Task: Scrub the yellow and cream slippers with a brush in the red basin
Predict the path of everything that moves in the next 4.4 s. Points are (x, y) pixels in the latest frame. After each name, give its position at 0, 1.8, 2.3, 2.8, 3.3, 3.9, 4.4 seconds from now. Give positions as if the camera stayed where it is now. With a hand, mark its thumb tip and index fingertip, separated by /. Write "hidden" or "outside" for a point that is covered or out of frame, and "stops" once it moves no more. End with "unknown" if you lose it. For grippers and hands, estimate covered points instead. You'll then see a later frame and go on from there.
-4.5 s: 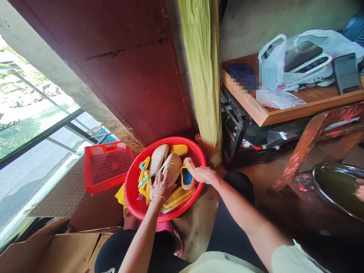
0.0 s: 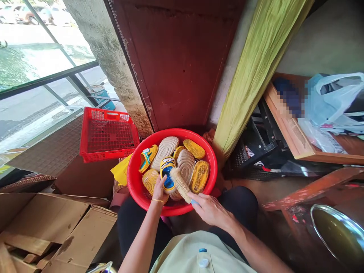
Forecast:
wooden scrub brush: (181, 184) (185, 155) (197, 158) (202, 159) (200, 155) (187, 154) (187, 157)
yellow slipper with blue insole: (168, 174) (175, 176) (174, 173) (171, 171) stops
yellow slipper with teal insole: (148, 158) (148, 158) (148, 158) (151, 154) (158, 153) (176, 166) (178, 169)
left hand: (165, 175)/(167, 172) (168, 183)/(170, 181) (166, 178)/(163, 172) (152, 161)/(146, 161) (156, 164)/(149, 160) (175, 173)/(171, 169) (178, 177)/(174, 173)
right hand: (195, 207)/(186, 196) (190, 175)/(186, 166) (204, 174)/(200, 164) (209, 172)/(203, 164) (206, 171)/(204, 160) (192, 171)/(187, 160) (195, 174)/(189, 165)

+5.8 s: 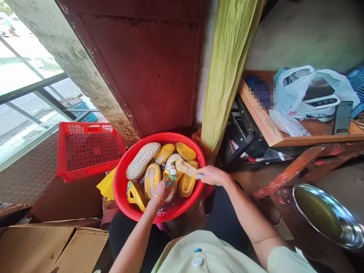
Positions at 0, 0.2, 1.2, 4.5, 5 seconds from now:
wooden scrub brush: (187, 169) (190, 153) (189, 150) (166, 190) (167, 184)
yellow slipper with green cartoon: (185, 151) (185, 151) (184, 152) hidden (160, 176)
left hand: (171, 183)/(172, 183) (173, 164)/(170, 167) (184, 155)/(187, 151) unknown
right hand: (202, 180)/(194, 177) (199, 166)/(195, 159) (198, 164)/(194, 156) (175, 199)/(166, 194) (166, 187)/(164, 179)

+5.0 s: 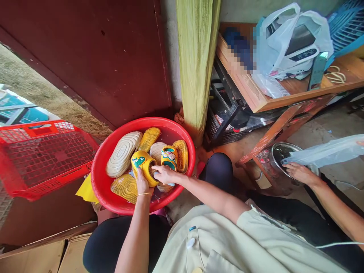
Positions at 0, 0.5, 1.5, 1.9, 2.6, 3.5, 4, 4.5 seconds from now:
wooden scrub brush: (156, 172) (163, 175) (149, 157) (148, 155) (146, 153) (147, 167) (149, 165) (150, 165)
yellow slipper with green cartoon: (145, 167) (140, 167) (140, 172) (142, 165) (142, 167) (142, 169) (145, 174) (150, 178)
left hand: (139, 168)/(147, 164) (138, 167)/(139, 163) (147, 180)/(127, 178) (147, 180)/(125, 177) (150, 176)/(136, 170) (152, 179)/(143, 173) (151, 181)/(144, 174) (153, 186)/(148, 180)
right hand: (155, 176)/(151, 169) (186, 179)/(174, 177) (162, 169)/(156, 162) unknown

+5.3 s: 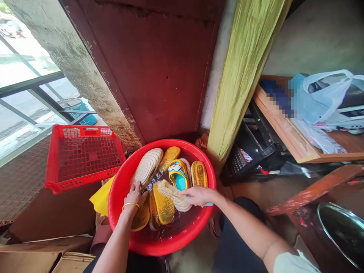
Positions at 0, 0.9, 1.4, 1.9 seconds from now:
wooden scrub brush: (171, 192) (188, 169) (187, 178) (172, 181)
yellow slipper with teal insole: (179, 176) (166, 184) (161, 198) (161, 200)
left hand: (146, 190)/(140, 183) (161, 178)/(161, 171) (160, 199)/(153, 194) (161, 190)/(156, 199)
right hand: (190, 203)/(179, 195) (199, 187)/(192, 172) (198, 189)/(191, 179) (188, 195)/(180, 185)

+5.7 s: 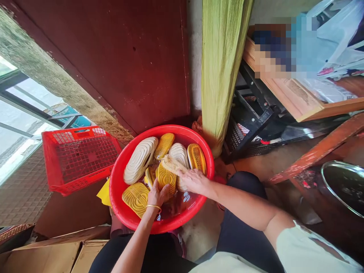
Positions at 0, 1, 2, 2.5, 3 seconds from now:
wooden scrub brush: (173, 165) (188, 138) (191, 137) (194, 135) (168, 165)
yellow slipper with dark blue insole: (197, 159) (197, 159) (197, 164) (192, 156) (160, 182)
yellow slipper with teal insole: (167, 179) hidden (178, 174) stops
right hand: (187, 181)/(179, 171) (194, 155)/(190, 141) (202, 153)/(195, 141) (203, 149)/(198, 138) (186, 178)/(176, 169)

